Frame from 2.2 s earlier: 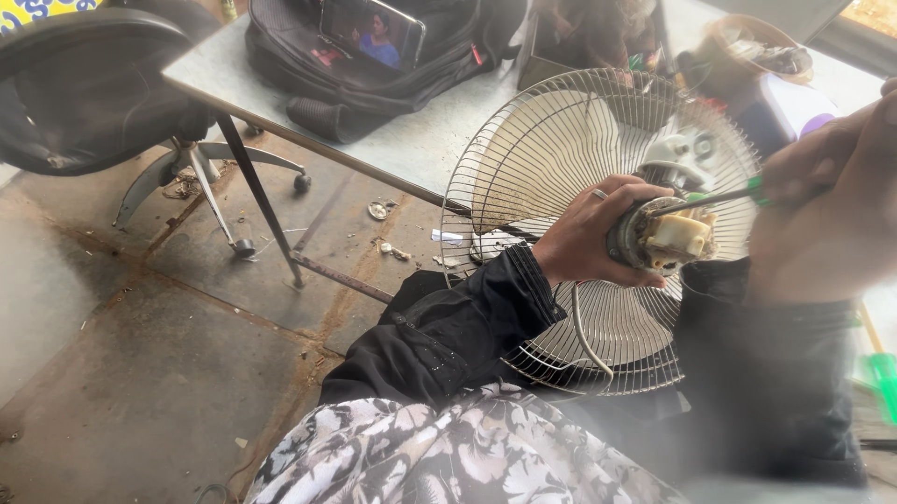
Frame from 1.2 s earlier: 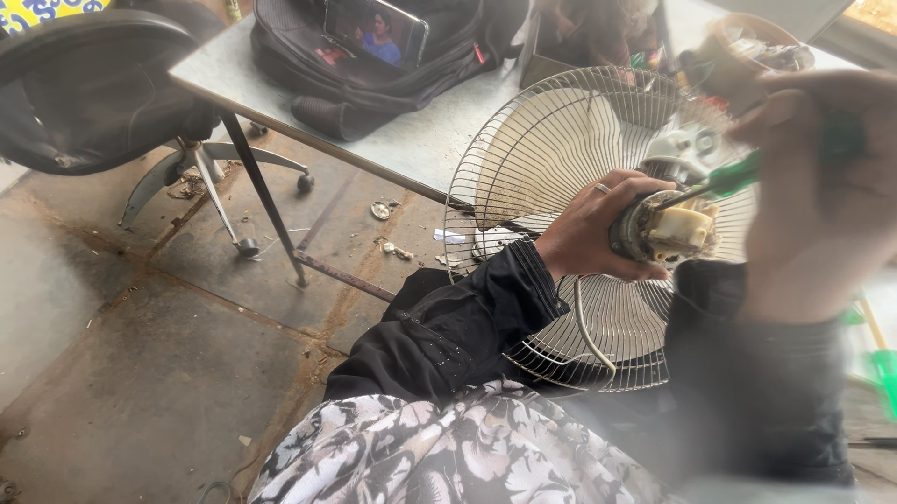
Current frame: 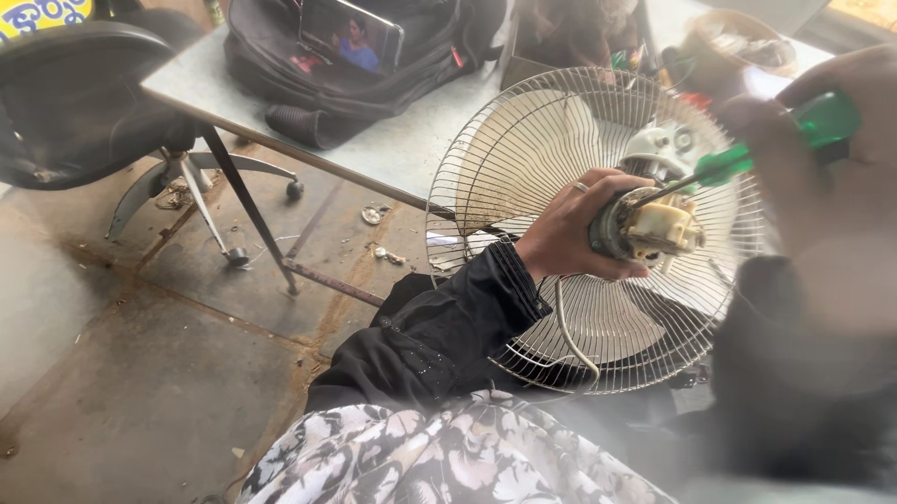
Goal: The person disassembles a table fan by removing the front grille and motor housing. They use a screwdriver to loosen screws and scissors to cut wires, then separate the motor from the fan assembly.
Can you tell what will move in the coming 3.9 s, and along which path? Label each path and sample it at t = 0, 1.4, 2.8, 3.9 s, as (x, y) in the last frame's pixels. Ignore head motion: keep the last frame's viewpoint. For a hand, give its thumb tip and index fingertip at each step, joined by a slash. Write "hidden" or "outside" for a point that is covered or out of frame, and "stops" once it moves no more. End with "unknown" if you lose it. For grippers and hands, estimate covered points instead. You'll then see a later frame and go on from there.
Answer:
green-handled screwdriver: (726, 167) (733, 162) (742, 150) (768, 203)
right hand: (757, 128)/(781, 123) (747, 157)/(754, 131) (711, 184)/(690, 128) (636, 209)/(643, 187)

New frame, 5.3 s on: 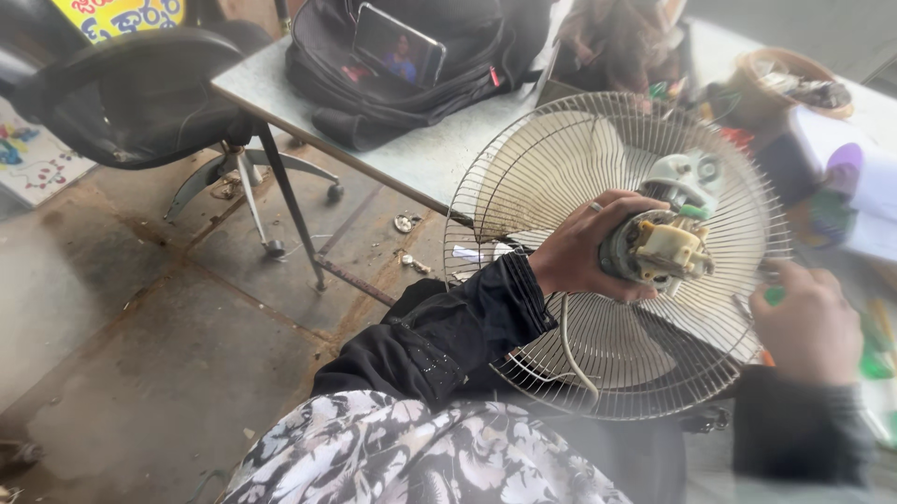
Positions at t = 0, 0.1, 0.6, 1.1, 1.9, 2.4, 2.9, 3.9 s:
green-handled screwdriver: (778, 297) (771, 305) (685, 341) (660, 349) (710, 328) (722, 287) (827, 334) outside
cream plastic fan gearbox: (669, 248) (667, 249) (661, 249) (655, 259) (655, 248) (667, 231) (869, 246) outside
left hand: (648, 304)/(659, 210) (648, 304)/(659, 210) (641, 305)/(654, 210) (642, 305)/(657, 225) (643, 284)/(651, 223) (662, 291)/(660, 190) (673, 268)/(672, 184) (666, 213)/(650, 150)
right hand: (766, 288)/(776, 271) (755, 293)/(768, 274) (654, 322)/(680, 289) (624, 329)/(650, 296) (652, 303)/(708, 245) (677, 257)/(706, 226) outside/(893, 280) outside/(882, 482)

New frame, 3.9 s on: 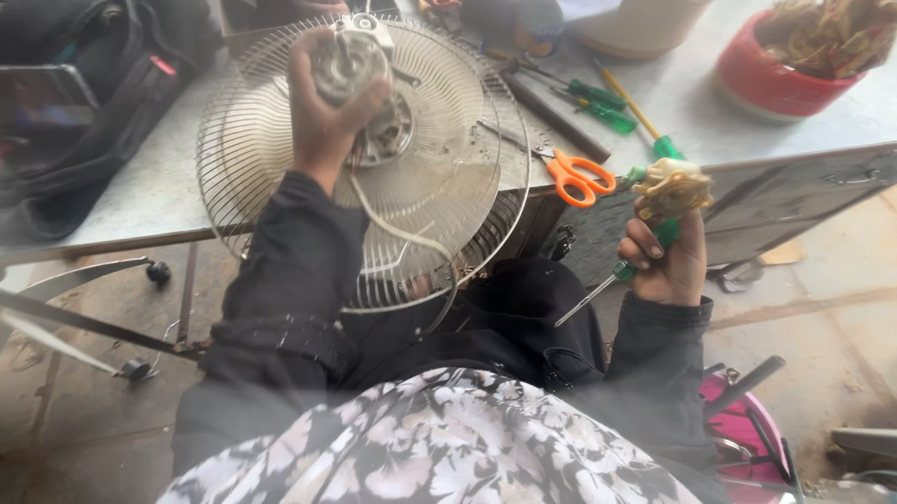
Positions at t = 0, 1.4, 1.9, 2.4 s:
green-handled screwdriver: (631, 266) (526, 273) (486, 311) (521, 287)
table fan with wire grille: (364, 154) (340, 149) stops
cream plastic fan gearbox: (671, 188) (530, 200) (471, 238) (483, 254)
left hand: (382, 85)/(334, 33) (249, 164)/(227, 115) (450, 291)/(440, 247) (470, 289)/(459, 252)
right hand: (695, 201)/(656, 188) (549, 204)/(518, 204) (491, 235)/(456, 239) (530, 246)/(487, 240)

